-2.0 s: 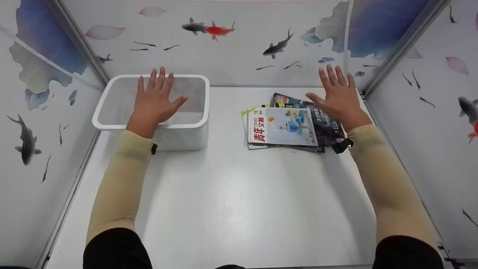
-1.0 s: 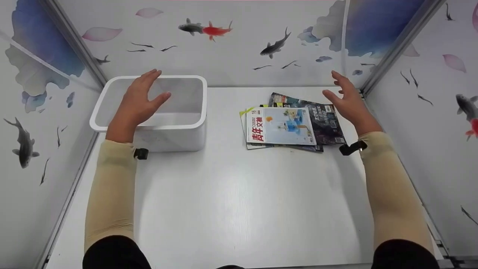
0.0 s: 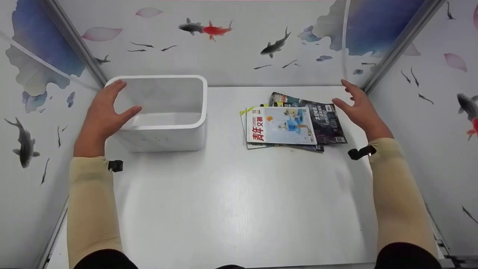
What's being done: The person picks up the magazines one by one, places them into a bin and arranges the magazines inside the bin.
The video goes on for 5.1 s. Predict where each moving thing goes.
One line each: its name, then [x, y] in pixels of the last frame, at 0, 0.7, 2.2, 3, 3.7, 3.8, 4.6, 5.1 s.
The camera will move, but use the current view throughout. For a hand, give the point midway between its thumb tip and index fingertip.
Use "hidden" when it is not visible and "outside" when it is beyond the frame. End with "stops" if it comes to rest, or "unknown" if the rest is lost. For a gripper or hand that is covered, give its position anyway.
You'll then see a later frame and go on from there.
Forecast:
left hand: [138, 97] [123, 102] [120, 109] stops
right hand: [339, 92] [343, 98] [331, 107] [314, 122] [308, 127] [306, 127] stops

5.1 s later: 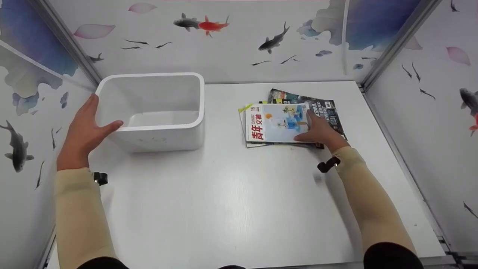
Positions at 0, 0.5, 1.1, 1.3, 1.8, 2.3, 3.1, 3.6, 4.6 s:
white and light blue magazine with red title: [279, 123] [278, 122] [279, 122] [279, 122] [279, 122] [279, 122] [278, 123] [278, 121] [277, 112]
right hand: [303, 125] [304, 122] [306, 122] [306, 122] [306, 121] [308, 120] [306, 120] [306, 120] [306, 114]

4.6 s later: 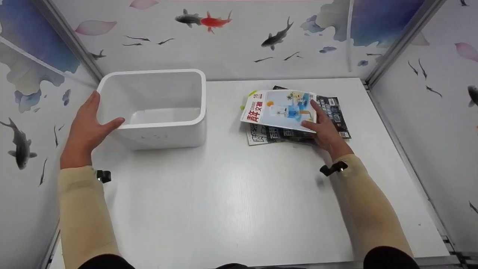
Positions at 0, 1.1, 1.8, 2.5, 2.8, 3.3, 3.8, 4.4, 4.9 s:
white and light blue magazine with red title: [280, 109] [277, 102] [273, 97] [269, 89] [266, 86] [258, 84] [251, 82] [242, 80] [232, 78]
right hand: [309, 112] [307, 105] [306, 101] [304, 93] [301, 90] [294, 87] [288, 85] [280, 82] [271, 80]

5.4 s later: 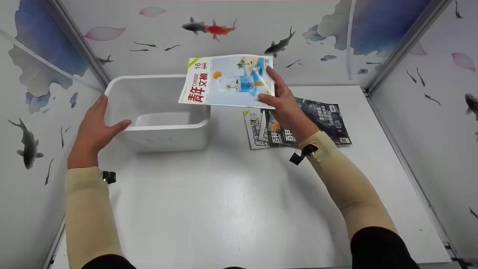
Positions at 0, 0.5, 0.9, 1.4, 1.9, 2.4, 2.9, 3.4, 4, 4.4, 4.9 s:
white and light blue magazine with red title: [228, 81] [217, 80] [208, 81] [199, 82] [190, 85] [181, 87] [174, 88] [165, 90] [158, 93] [154, 93] [152, 95]
right hand: [266, 83] [254, 83] [246, 82] [235, 81] [224, 82] [214, 83] [206, 84] [196, 84] [188, 85] [184, 86] [181, 88]

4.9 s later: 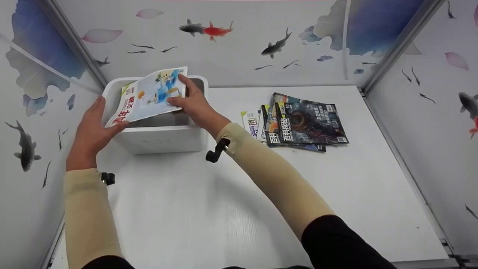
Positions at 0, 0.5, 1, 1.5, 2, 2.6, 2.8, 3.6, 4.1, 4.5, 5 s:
white and light blue magazine with red title: [149, 96] [151, 99] [155, 102] [167, 121] stops
right hand: [179, 89] [177, 88] [175, 87] [173, 87] [178, 93] [215, 110] [228, 113] [264, 121] [289, 119] [305, 122] [322, 121]

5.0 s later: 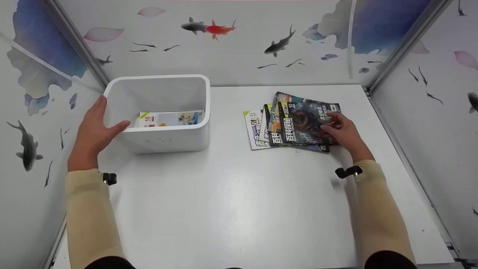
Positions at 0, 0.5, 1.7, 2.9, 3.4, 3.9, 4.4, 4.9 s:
dark magazine with swirl cover: [313, 123] [313, 123] [315, 125] [318, 124] [315, 121] [315, 117] [316, 108] [313, 102]
right hand: [326, 121] [338, 124] [338, 124] [344, 124] [342, 122] [343, 120] [344, 113] [343, 109]

